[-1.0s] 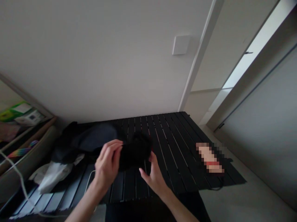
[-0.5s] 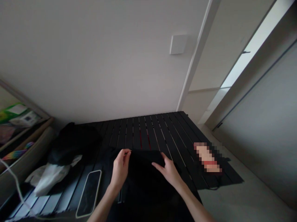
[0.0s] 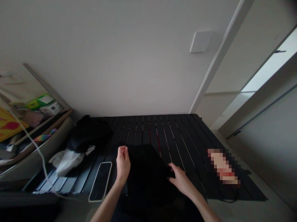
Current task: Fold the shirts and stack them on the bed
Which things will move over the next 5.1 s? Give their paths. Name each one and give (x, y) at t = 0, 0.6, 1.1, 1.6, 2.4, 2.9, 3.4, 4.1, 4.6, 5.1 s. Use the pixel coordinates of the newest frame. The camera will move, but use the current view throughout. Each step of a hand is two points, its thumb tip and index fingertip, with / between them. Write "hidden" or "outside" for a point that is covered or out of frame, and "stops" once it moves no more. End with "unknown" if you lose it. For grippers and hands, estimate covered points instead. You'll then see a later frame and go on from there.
black T-shirt with small white logo: (146, 173) (152, 162) (158, 171) (161, 167) (163, 174) (162, 171) (155, 152) (148, 140) (147, 146) (149, 147)
left hand: (126, 147)/(127, 149) (150, 161)/(144, 149) (156, 169)/(151, 155) (109, 160)/(113, 157) (128, 170)/(133, 168) (120, 165)/(126, 158) (128, 138)/(129, 129) (139, 161)/(141, 150) (116, 145)/(118, 137) (137, 162)/(135, 155)
right hand: (171, 175)/(169, 167) (174, 162)/(173, 158) (184, 175)/(172, 156) (213, 156)/(204, 143) (195, 145)/(196, 141) (191, 144)/(190, 142) (177, 124)/(179, 120) (157, 164)/(148, 162) (183, 145)/(178, 143) (161, 174)/(153, 173)

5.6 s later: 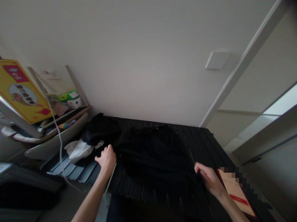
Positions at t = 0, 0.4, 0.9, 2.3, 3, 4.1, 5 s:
black T-shirt with small white logo: (155, 159) (159, 163) (158, 158) (155, 149) (155, 145) (165, 161) (162, 164)
left hand: (112, 153)/(114, 150) (137, 149)/(140, 145) (148, 151)/(150, 144) (141, 130)/(141, 130) (145, 140)/(145, 135) (141, 151)/(141, 147) (112, 189)/(123, 178)
right hand: (196, 172)/(197, 177) (184, 154)/(183, 153) (189, 139)/(187, 139) (155, 138)/(158, 131) (155, 137)/(158, 131) (205, 146)/(202, 143) (202, 212)/(184, 188)

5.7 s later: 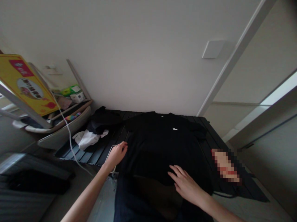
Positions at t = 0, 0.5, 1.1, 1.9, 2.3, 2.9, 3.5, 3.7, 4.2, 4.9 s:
black T-shirt with small white logo: (161, 148) (160, 146) (157, 145) (163, 146) (165, 147) (164, 147) (167, 150) (168, 150) (165, 147) (161, 139)
left hand: (127, 147)/(129, 145) (135, 131)/(132, 128) (128, 131)/(124, 127) (150, 125)/(154, 117) (157, 137)/(163, 128) (137, 154)/(136, 155) (157, 186)/(155, 180) (161, 177)/(160, 172) (154, 155)/(153, 145) (151, 157)/(151, 144)
right hand: (178, 184)/(167, 173) (171, 154)/(174, 145) (169, 153)/(169, 143) (169, 153)/(170, 142) unknown

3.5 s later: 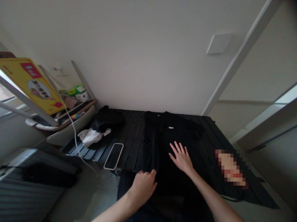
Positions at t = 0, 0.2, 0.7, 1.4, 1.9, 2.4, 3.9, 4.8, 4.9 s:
black T-shirt with small white logo: (168, 149) (168, 149) (166, 147) (162, 138) (163, 137) (164, 138) (167, 142) (157, 144) (158, 144)
left hand: (155, 184)/(154, 179) (160, 176)/(160, 171) (155, 154)/(154, 144) (152, 156)/(152, 143) (152, 157)/(149, 142) (151, 154)/(149, 141) (157, 158)/(161, 145) (155, 155)/(155, 143) (156, 155)/(156, 144)
right hand: (170, 154)/(171, 144) (170, 154)/(171, 144) (165, 139)/(166, 134) (145, 114)/(147, 112) (154, 110)/(153, 112) (157, 111)/(157, 112) unknown

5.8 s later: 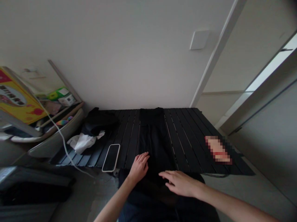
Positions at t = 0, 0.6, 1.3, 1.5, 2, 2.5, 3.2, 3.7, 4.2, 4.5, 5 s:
black T-shirt with small white logo: (154, 145) (154, 146) (154, 140) (154, 139) (154, 138) (153, 140) (155, 146) (153, 135) (153, 137) (153, 143) (169, 131)
left hand: (146, 163)/(151, 156) (140, 174)/(154, 166) (142, 148)/(140, 141) (142, 142)/(142, 136) (141, 130)/(141, 127) (145, 146)/(143, 137) (148, 159)/(153, 146) (145, 125)/(140, 119) (145, 136)/(143, 130) (144, 144)/(146, 135) (164, 131)/(167, 121)
right hand: (168, 184)/(158, 174) (175, 174)/(163, 170) (170, 146)/(170, 141) (170, 140)/(168, 139) (167, 129)/(167, 131) (164, 144)/(165, 137) (168, 153)/(160, 146) (158, 121)/(161, 115) (159, 132)/(161, 127) (162, 138)/(161, 133) (180, 126)/(174, 117)

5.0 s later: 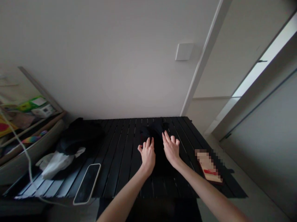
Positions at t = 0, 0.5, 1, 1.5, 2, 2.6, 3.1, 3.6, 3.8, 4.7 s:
black T-shirt with small white logo: (158, 145) (178, 133) (182, 133) stops
dark charcoal shirt: (80, 138) (80, 138) (80, 138) (80, 138) (80, 136) (112, 135) (136, 161) (138, 160) (135, 162) (139, 157)
left hand: (149, 150)/(153, 137) (175, 138)/(174, 127) (125, 148)/(124, 141) (77, 143)/(79, 145) (75, 140)/(76, 143) (111, 116)/(117, 112) (111, 170)/(115, 147) (120, 166)/(123, 165) (128, 177)/(130, 171) (116, 179)/(122, 176)
right hand: (167, 143)/(161, 133) (185, 130)/(185, 123) (166, 145)/(169, 137) (164, 144)/(170, 137) (164, 144)/(170, 137) (165, 144)/(170, 138) (165, 145)/(170, 138) (157, 150)/(158, 144) (151, 155)/(150, 150) (168, 173)/(165, 166)

